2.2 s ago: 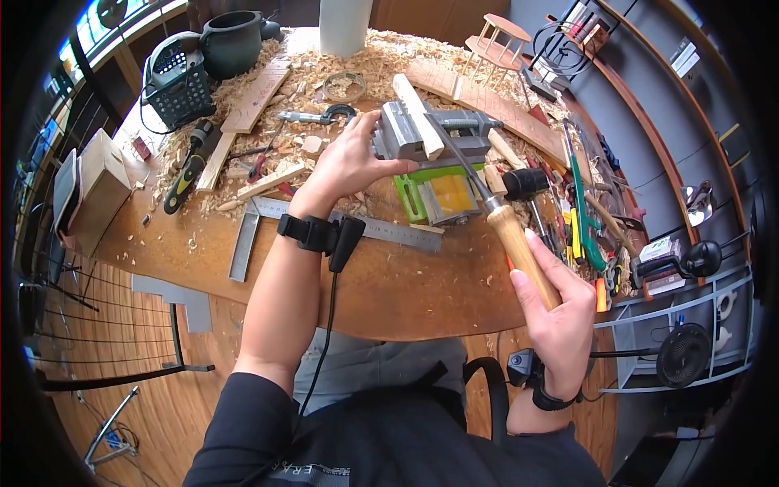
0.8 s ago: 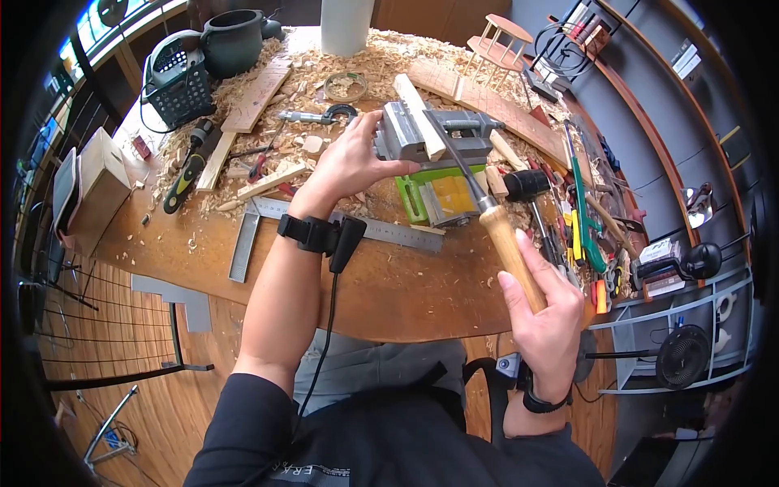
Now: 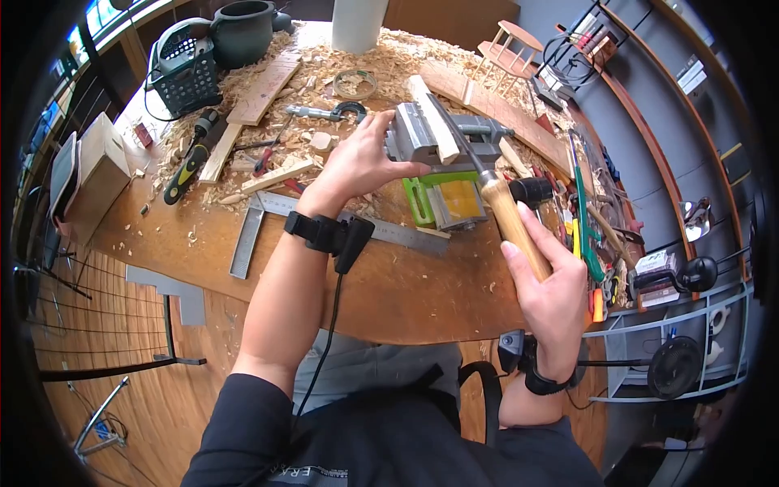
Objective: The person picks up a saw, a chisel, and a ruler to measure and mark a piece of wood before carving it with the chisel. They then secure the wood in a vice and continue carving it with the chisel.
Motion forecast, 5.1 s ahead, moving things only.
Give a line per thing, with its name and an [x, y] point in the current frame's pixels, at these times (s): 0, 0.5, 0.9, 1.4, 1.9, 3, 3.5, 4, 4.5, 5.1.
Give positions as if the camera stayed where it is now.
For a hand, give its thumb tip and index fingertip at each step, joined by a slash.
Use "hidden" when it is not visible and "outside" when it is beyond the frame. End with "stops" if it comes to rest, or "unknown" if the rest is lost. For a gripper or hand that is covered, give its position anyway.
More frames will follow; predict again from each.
wooden-handled file: [489, 181] [524, 147] [569, 203] [547, 226] [538, 224] [519, 247] [515, 243] [520, 247] [513, 245] [504, 224]
left hand: [424, 173]/[392, 116] [423, 172]/[388, 112] [420, 133]/[389, 100] [424, 109]/[411, 110] [382, 87]/[366, 73] [428, 165]/[393, 103] [430, 161]/[400, 110] stops
right hand: [512, 244]/[525, 206] [551, 225]/[566, 180] [581, 278]/[581, 241] [561, 288]/[568, 258] [558, 279]/[567, 245] [545, 302]/[548, 265] [539, 303]/[545, 264] [540, 309]/[546, 271] [536, 306]/[542, 266] [527, 292]/[534, 252]

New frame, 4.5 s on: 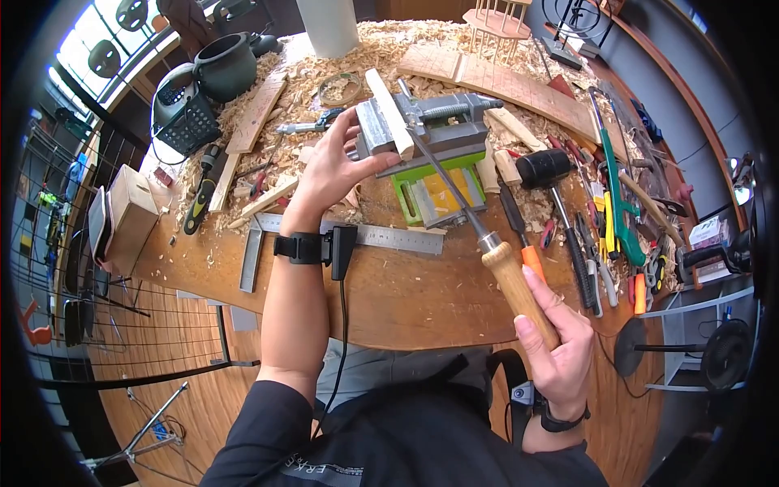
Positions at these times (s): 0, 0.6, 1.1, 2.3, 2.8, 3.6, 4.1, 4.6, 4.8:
wooden-handled file: [489, 243] [470, 220] [485, 199] [454, 141] [446, 143] [442, 133] [557, 131] [509, 156] [496, 158]
right hand: [520, 318]/[530, 267] [505, 302]/[515, 251] [515, 278]/[525, 227] [479, 215]/[491, 168] [474, 212]/[483, 164] [467, 194]/[476, 150] [566, 184]/[581, 156] [523, 197]/[532, 169] [515, 199]/[523, 170]

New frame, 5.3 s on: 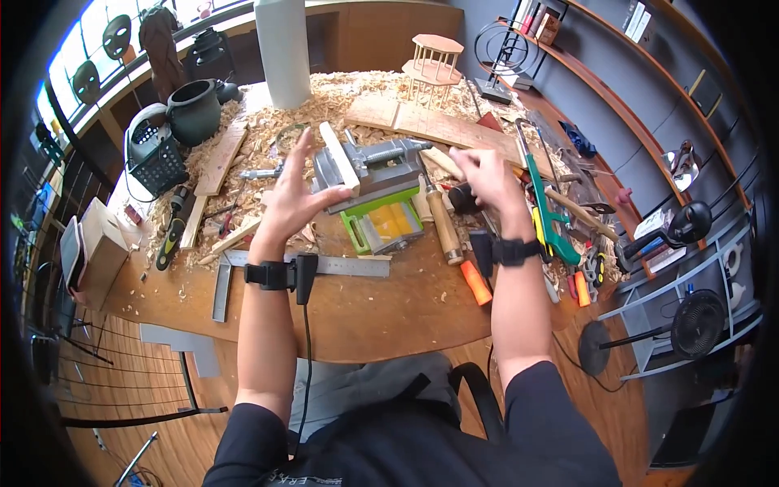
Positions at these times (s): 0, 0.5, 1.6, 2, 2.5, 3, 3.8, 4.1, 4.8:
left hand: [348, 193]/[306, 131] [365, 196]/[321, 127] [344, 128]/[323, 127] [345, 128]/[327, 129] [344, 128]/[326, 132] [344, 128]/[326, 132] [342, 127]/[320, 128] unknown
right hand: [453, 153]/[456, 163] [415, 135]/[416, 146] [429, 124]/[413, 144] [423, 126]/[411, 147] [420, 124]/[412, 147] [421, 115]/[413, 146] [420, 116]/[418, 150] [412, 118]/[415, 147] [432, 109]/[428, 139]

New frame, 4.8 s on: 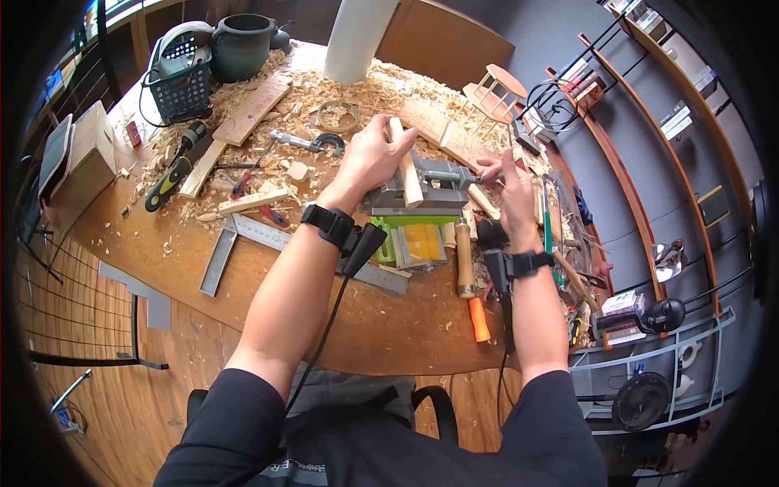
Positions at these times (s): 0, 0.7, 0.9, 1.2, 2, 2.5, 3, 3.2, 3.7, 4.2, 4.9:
short pale carved wood piece: hidden [404, 163] [403, 163] [403, 163] [431, 145] [437, 153] [439, 175] [440, 178] [443, 178] [429, 176] [429, 176]
right hand: [506, 152]/[487, 175] [492, 146]/[471, 160] [473, 153]/[461, 181] [472, 153]/[463, 185] [490, 202]/[486, 201] [482, 182]/[469, 173] [488, 194]/[471, 183] [491, 194]/[471, 184] [486, 199]/[476, 183] [488, 207]/[470, 180] [481, 206]/[466, 180]

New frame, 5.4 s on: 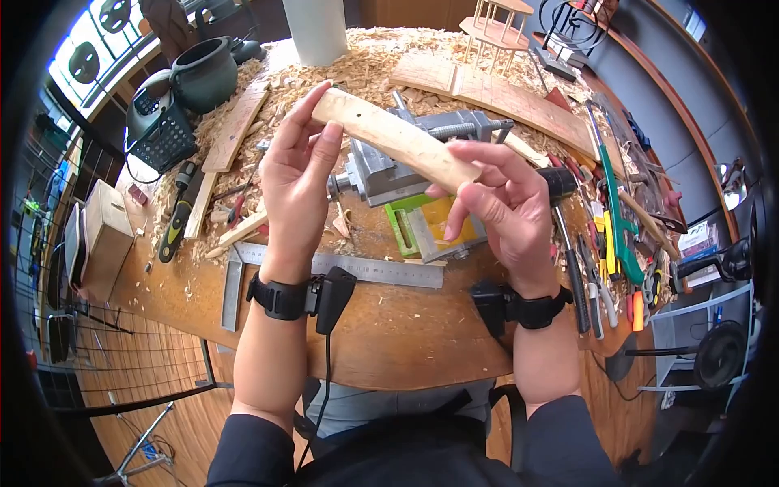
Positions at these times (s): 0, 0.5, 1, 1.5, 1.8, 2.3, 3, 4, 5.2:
short pale carved wood piece: [397, 138] [361, 154] [356, 161] [346, 160] [343, 134] [374, 118] [372, 122] [384, 122] [384, 123]
metal vise screw handle: [504, 129] [504, 129] [501, 124] [504, 113] [521, 139] [512, 129] [532, 135] [524, 112] [523, 128]
left hand: [337, 125]/[323, 87] [305, 117]/[304, 98] [316, 118]/[317, 99] [311, 114]/[312, 95] [327, 77]/[333, 69] [360, 66]/[365, 66] [363, 74]/[363, 77] [371, 72]/[371, 77] [371, 74]/[370, 77]
right hand: [467, 184]/[456, 146] [477, 171]/[458, 149] [502, 105]/[491, 118] [506, 122]/[498, 108] [514, 138]/[510, 127] [523, 120]/[493, 136] [526, 136]/[516, 117] [515, 117]/[504, 112] [516, 133]/[506, 116]

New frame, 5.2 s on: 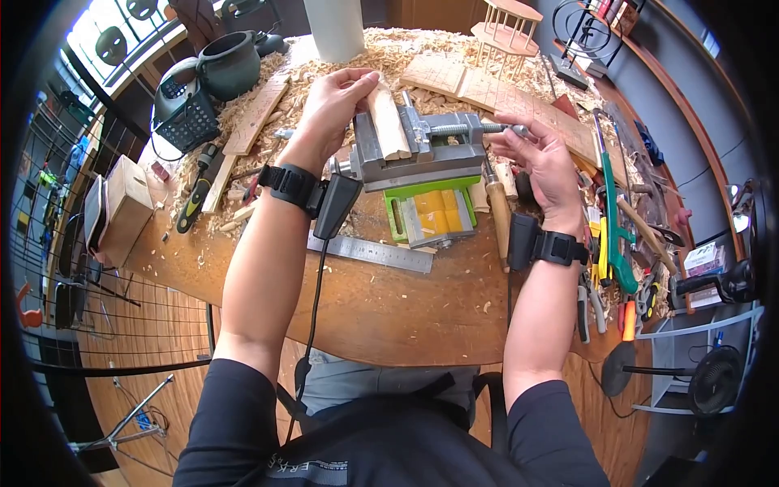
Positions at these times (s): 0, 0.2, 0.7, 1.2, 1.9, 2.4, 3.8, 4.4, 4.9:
metal vise screw handle: [514, 129] [518, 144] [505, 142] [503, 129] [526, 126] [527, 128] [508, 146] [510, 139] [510, 135]
right hand: [507, 133]/[499, 117] [507, 156]/[504, 127] [505, 149]/[493, 145] [508, 120]/[493, 126] [521, 115]/[509, 107] [525, 117]/[509, 110] [509, 125]/[501, 144] [506, 165]/[501, 139] [505, 146]/[503, 125]

